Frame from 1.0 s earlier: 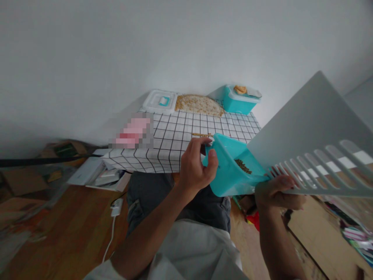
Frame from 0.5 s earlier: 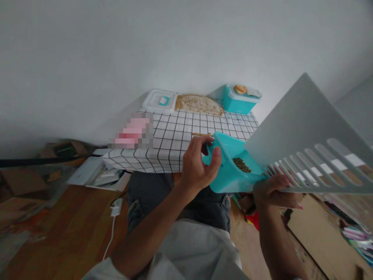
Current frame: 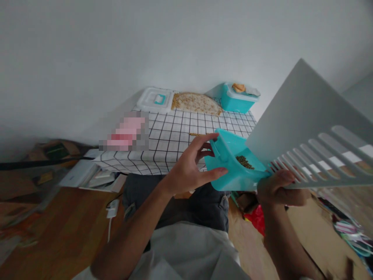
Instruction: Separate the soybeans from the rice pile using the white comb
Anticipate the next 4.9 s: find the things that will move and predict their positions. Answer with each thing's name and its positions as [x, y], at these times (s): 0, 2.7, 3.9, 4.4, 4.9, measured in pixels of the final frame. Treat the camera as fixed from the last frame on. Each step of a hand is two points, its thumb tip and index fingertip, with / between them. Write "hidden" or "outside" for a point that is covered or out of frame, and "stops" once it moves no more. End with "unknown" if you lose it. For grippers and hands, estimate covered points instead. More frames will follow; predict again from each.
open teal plastic tub of beans: [236, 163] [199, 212] [204, 206] [207, 195] [199, 191]
white slotted comb: [312, 136] [222, 188] [240, 185] [247, 190] [231, 182]
left hand: [225, 172]/[221, 139] [197, 188]/[206, 182] [210, 182]/[215, 178] [177, 211]/[171, 208] [178, 194]/[172, 208]
right hand: [281, 175]/[273, 175] [241, 194]/[231, 199] [249, 205]/[235, 201] [245, 217]/[231, 206] [236, 204]/[225, 196]

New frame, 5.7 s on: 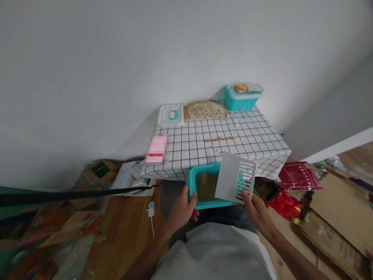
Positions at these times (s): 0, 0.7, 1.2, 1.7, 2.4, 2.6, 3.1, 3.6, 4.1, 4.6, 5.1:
open teal plastic tub of beans: [213, 186] [224, 183] [227, 190] [227, 180] [225, 176] stops
white slotted comb: [235, 179] [240, 120] [230, 128] [235, 132] [226, 127] [221, 130] [223, 132] [223, 133] [235, 133] [231, 136] [228, 139]
left hand: [200, 193]/[196, 197] [209, 188]/[205, 190] [212, 193]/[209, 196] [212, 185]/[210, 187] [212, 178]/[209, 181] stops
right hand: [243, 193]/[235, 191] [254, 124]/[247, 121] [242, 130]/[236, 126] [247, 133]/[241, 130] [235, 127]/[230, 126] [230, 128]/[226, 128] [233, 132]/[228, 133] [230, 133]/[227, 135] [240, 128]/[242, 135] [236, 135]/[237, 142] [232, 138]/[233, 143]

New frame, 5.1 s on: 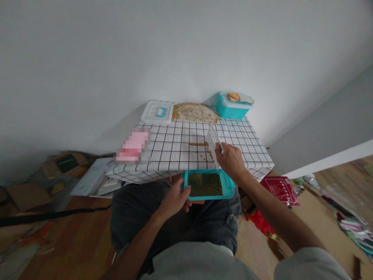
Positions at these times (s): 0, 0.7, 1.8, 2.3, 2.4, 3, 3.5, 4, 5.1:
open teal plastic tub of beans: [207, 185] [204, 185] [205, 183] [205, 183] [204, 183] [203, 183] stops
white slotted comb: [214, 145] [211, 151] [210, 137] [205, 147] [204, 148] [205, 151] [204, 154] [203, 157] [206, 137]
small batch of soybeans: [203, 145] [199, 145] [200, 150] [201, 151] [200, 151] [199, 152] [199, 154] [197, 154] [194, 155]
left hand: [193, 186]/[191, 188] [190, 185]/[188, 186] [191, 183]/[188, 185] [191, 183]/[188, 185] [191, 184]/[188, 185] [190, 184]/[188, 185] [187, 184]/[185, 185] stops
right hand: [218, 145]/[219, 151] [215, 151]/[217, 159] [214, 140]/[216, 144] [209, 153]/[211, 153] [209, 154]/[210, 154] [209, 157]/[212, 159] [209, 161]/[210, 163] [208, 166]/[210, 167] [212, 142]/[214, 143]

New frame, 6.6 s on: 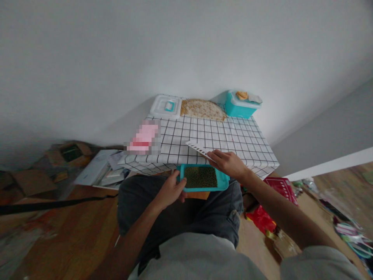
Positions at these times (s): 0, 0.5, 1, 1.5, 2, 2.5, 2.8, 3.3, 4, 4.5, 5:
open teal plastic tub of beans: [203, 177] [203, 177] [202, 177] [201, 178] [200, 179] [199, 178] [199, 178] [198, 178] [196, 181] [217, 212] [264, 122]
white slotted comb: [199, 150] [201, 153] [204, 156] [205, 158] [205, 159] [205, 143] [199, 141] [195, 153] [200, 174] [273, 173] [369, 96]
small batch of soybeans: [202, 155] [200, 155] [199, 156] [198, 156] [197, 158] [194, 157] [194, 157] [194, 157] hidden hidden hidden
left hand: [189, 178]/[187, 178] [190, 178]/[187, 179] [189, 178]/[186, 179] [187, 177]/[184, 179] [186, 177]/[184, 178] [185, 178]/[183, 178] [184, 178]/[182, 179] [182, 178]/[181, 180] [181, 181]/[179, 182] [194, 200]/[194, 191] [248, 120]/[244, 121]
right hand: [210, 161]/[207, 156] [212, 163]/[209, 158] [214, 166]/[210, 161] [215, 167]/[211, 162] [216, 170]/[212, 166] [214, 152]/[212, 151] [207, 146]/[205, 146] [206, 161]/[203, 157] [212, 183]/[206, 178] [291, 186]/[286, 176] outside

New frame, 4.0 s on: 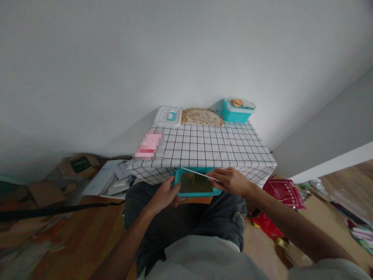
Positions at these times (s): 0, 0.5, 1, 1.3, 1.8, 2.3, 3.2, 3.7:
open teal plastic tub of beans: [198, 183] [218, 209] [256, 125] [247, 120] [241, 124] [246, 119] stops
white slotted comb: [200, 174] [265, 169] [339, 97] [285, 113] [263, 119] [263, 115] [198, 106] [204, 107]
pile of mixed rice and soybeans: [202, 117] [202, 117] [202, 117] [202, 117] [202, 117] [202, 117] [202, 117] [194, 118]
left hand: [183, 183]/[182, 184] [196, 199]/[196, 192] [241, 124]/[238, 125] [241, 119]/[238, 123] [237, 121]/[234, 123] [239, 115]/[233, 116] [190, 102]/[191, 101] [190, 101]/[191, 96]
right hand: [212, 182]/[206, 178] [281, 179]/[275, 170] [352, 110]/[347, 105] [295, 115]/[288, 117] [274, 115]/[266, 121] [276, 113]/[268, 118] [203, 105]/[199, 102] [206, 105]/[205, 106]

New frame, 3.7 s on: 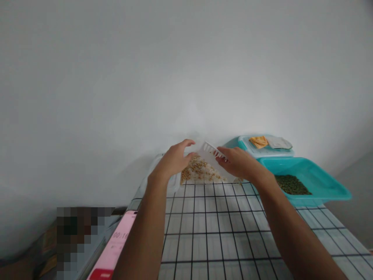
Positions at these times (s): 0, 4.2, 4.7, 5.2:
white slotted comb: [216, 161] [209, 172] [193, 165] [195, 170]
left hand: [193, 153]/[194, 144] [181, 167]/[174, 166] [180, 166]/[174, 167] unknown
right hand: [219, 158]/[217, 158] [211, 165]/[206, 165] [204, 167]/[199, 162] [207, 168]/[199, 169]

